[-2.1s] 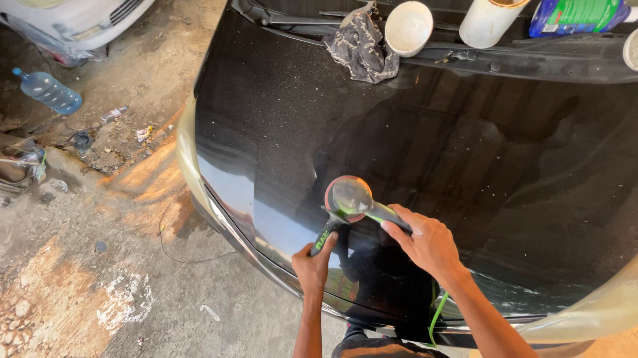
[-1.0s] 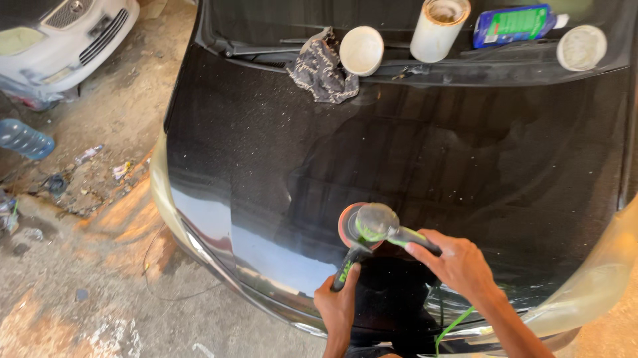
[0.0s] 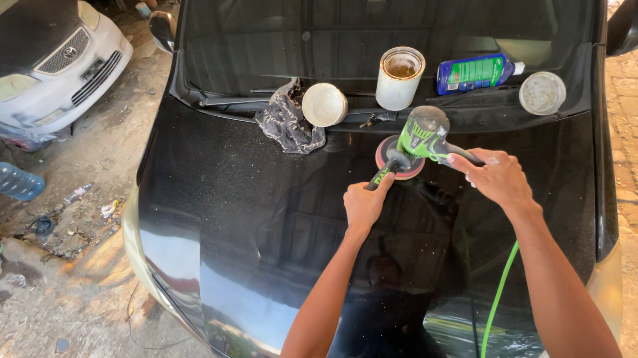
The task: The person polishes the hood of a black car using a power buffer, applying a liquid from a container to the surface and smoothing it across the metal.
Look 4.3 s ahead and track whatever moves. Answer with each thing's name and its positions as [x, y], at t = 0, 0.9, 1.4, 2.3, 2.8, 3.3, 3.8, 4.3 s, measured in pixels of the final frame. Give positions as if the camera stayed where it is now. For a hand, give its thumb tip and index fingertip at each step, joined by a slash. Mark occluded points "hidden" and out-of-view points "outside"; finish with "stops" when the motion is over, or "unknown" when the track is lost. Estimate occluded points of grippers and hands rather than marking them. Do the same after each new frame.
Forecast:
green and black power buffer: [418, 141] [347, 286] [357, 300] [468, 142] [417, 225] [358, 327] outside outside
left hand: [392, 174]/[374, 201] [328, 334]/[326, 344] [336, 357]/[329, 353] [433, 182]/[416, 204] [388, 270]/[375, 288] outside outside outside
right hand: [451, 159]/[460, 159] [380, 319]/[395, 296] [395, 332]/[406, 308] [502, 165]/[512, 171] [455, 257]/[466, 243] outside/[406, 352] outside outside

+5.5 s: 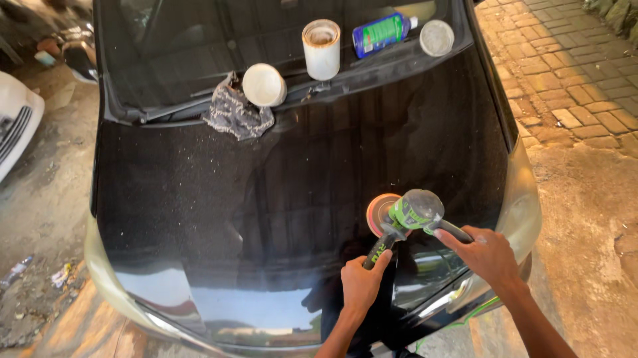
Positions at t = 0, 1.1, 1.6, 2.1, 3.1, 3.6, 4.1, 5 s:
green and black power buffer: [410, 213] [432, 65] [412, 150] [385, 273] [341, 340] [316, 344] [358, 339] [382, 342]
left hand: [388, 250]/[373, 274] [412, 98]/[395, 124] [394, 189]/[380, 215] [366, 318]/[358, 335] outside outside outside outside
right hand: [440, 234]/[455, 246] [455, 78]/[470, 90] [440, 167]/[465, 175] [419, 300]/[435, 300] outside/[385, 354] outside outside/[395, 357] outside

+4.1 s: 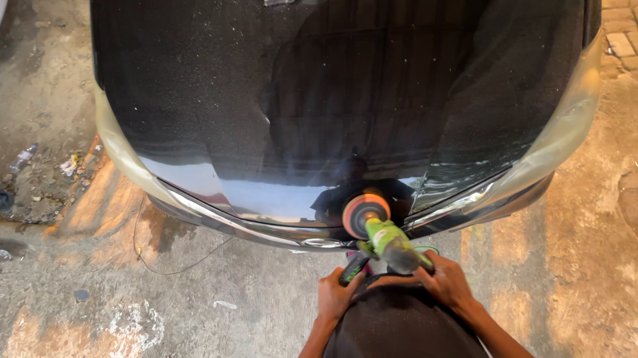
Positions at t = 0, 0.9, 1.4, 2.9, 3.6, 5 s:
green and black power buffer: [387, 241] [408, 246] [403, 232] [332, 235] [389, 239] [344, 215]
left hand: [361, 274]/[348, 279] [380, 277]/[366, 277] [373, 262]/[358, 265] [309, 263]/[295, 271] [353, 264]/[337, 264] [314, 242]/[301, 248]
right hand: [415, 267]/[420, 258] [434, 272]/[433, 271] [422, 258]/[427, 254] [350, 263]/[360, 260] [396, 268]/[405, 258] [357, 244]/[366, 246]

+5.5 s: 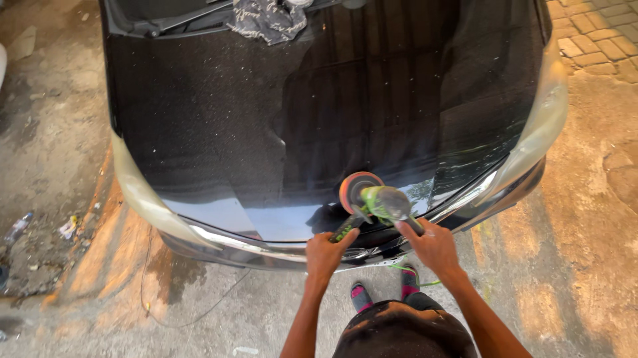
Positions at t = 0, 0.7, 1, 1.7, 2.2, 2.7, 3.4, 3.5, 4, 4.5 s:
green and black power buffer: [380, 202] [378, 195] [436, 165] [479, 52] outside outside outside outside [370, 10] outside
left hand: [357, 232]/[340, 249] [368, 232]/[357, 255] [418, 200]/[402, 225] [460, 86]/[437, 117] [465, 15]/[440, 50] outside/[437, 20] [414, 23]/[395, 61] [397, 33]/[382, 69] [362, 47]/[350, 83] [361, 28]/[350, 65]
right hand: [400, 225]/[410, 238] [406, 213]/[425, 217] [462, 185]/[473, 193] [501, 67]/[515, 87] outside/[521, 21] outside outside/[464, 13] [430, 4]/[445, 19] [391, 16]/[410, 26] outside/[410, 4]

